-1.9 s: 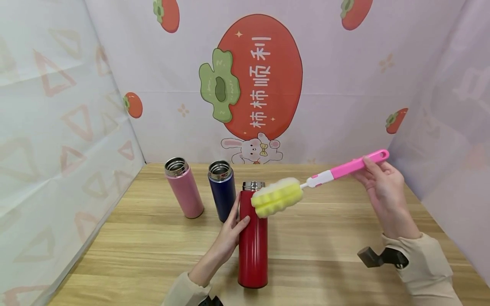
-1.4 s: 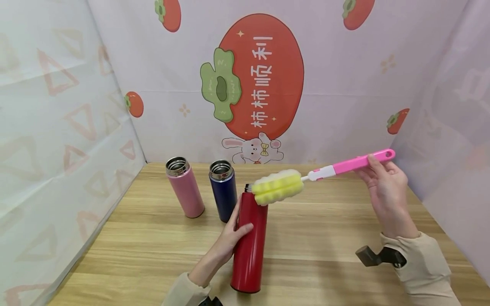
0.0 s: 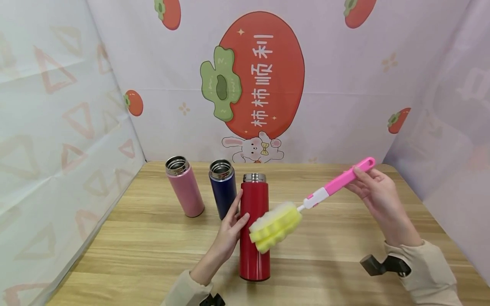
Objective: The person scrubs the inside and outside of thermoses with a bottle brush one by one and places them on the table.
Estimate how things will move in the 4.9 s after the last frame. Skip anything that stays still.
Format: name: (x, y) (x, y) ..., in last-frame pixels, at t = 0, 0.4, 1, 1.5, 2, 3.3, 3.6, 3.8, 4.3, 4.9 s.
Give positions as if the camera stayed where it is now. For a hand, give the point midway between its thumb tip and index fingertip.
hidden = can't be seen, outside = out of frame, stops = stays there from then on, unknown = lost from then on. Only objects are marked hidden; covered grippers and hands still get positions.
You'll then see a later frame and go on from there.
red thermos: (255, 227) (255, 226) (254, 229) (253, 235) (253, 237) (253, 237) (255, 232) stops
yellow sponge bottle brush with pink handle: (313, 201) (309, 217) (311, 214) (319, 188) (324, 175) (329, 172) (321, 186) (316, 200) (311, 226) (312, 219)
left hand: (245, 202) (245, 201) (245, 204) (246, 208) (246, 210) (244, 214) (243, 210) stops
right hand: (357, 170) (346, 179) (347, 178) (365, 162) (374, 154) (380, 156) (370, 163) (361, 171) (346, 187) (350, 182)

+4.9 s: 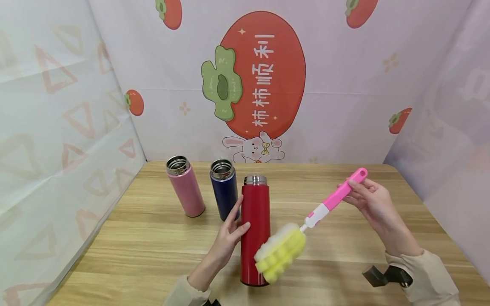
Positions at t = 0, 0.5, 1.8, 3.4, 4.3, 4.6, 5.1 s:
red thermos: (256, 230) (256, 235) (252, 236) (257, 228) (255, 231) (253, 231) (244, 214)
yellow sponge bottle brush with pink handle: (313, 219) (321, 189) (334, 171) hidden (331, 176) (338, 171) (338, 188)
left hand: (246, 210) (246, 212) (248, 213) (248, 211) (246, 214) (242, 213) (228, 202)
right hand: (351, 182) (368, 165) (386, 157) unknown

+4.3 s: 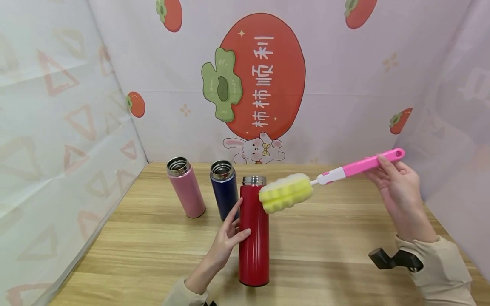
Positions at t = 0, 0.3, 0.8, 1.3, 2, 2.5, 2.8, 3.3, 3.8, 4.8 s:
red thermos: (254, 232) (252, 231) (243, 215) (230, 201) (228, 196) (224, 193) (222, 195) (223, 200) (229, 201) (234, 198)
yellow sponge bottle brush with pink handle: (330, 177) (337, 171) (337, 189) (335, 207) (318, 212) (309, 221) (318, 220) (332, 212) (315, 212) (323, 228)
left hand: (246, 214) (242, 214) (228, 202) (212, 194) (208, 190) (207, 190) (206, 192) (206, 197) (211, 197) (222, 197)
right hand: (381, 156) (390, 158) (389, 171) (383, 186) (363, 194) (355, 201) (366, 201) (381, 196) (359, 198) (372, 212)

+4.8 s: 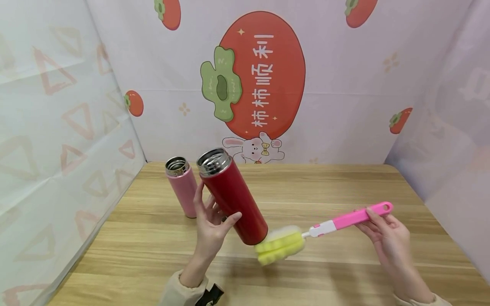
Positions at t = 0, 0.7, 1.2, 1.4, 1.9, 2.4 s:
red thermos: (234, 198) (260, 198) (265, 194) stops
yellow sponge bottle brush with pink handle: (323, 229) (348, 236) (343, 238) (340, 238) (332, 237) (320, 234)
left hand: (221, 197) (255, 200) (262, 193) stops
right hand: (372, 212) (398, 221) (391, 223) (386, 222) (378, 221) (365, 220)

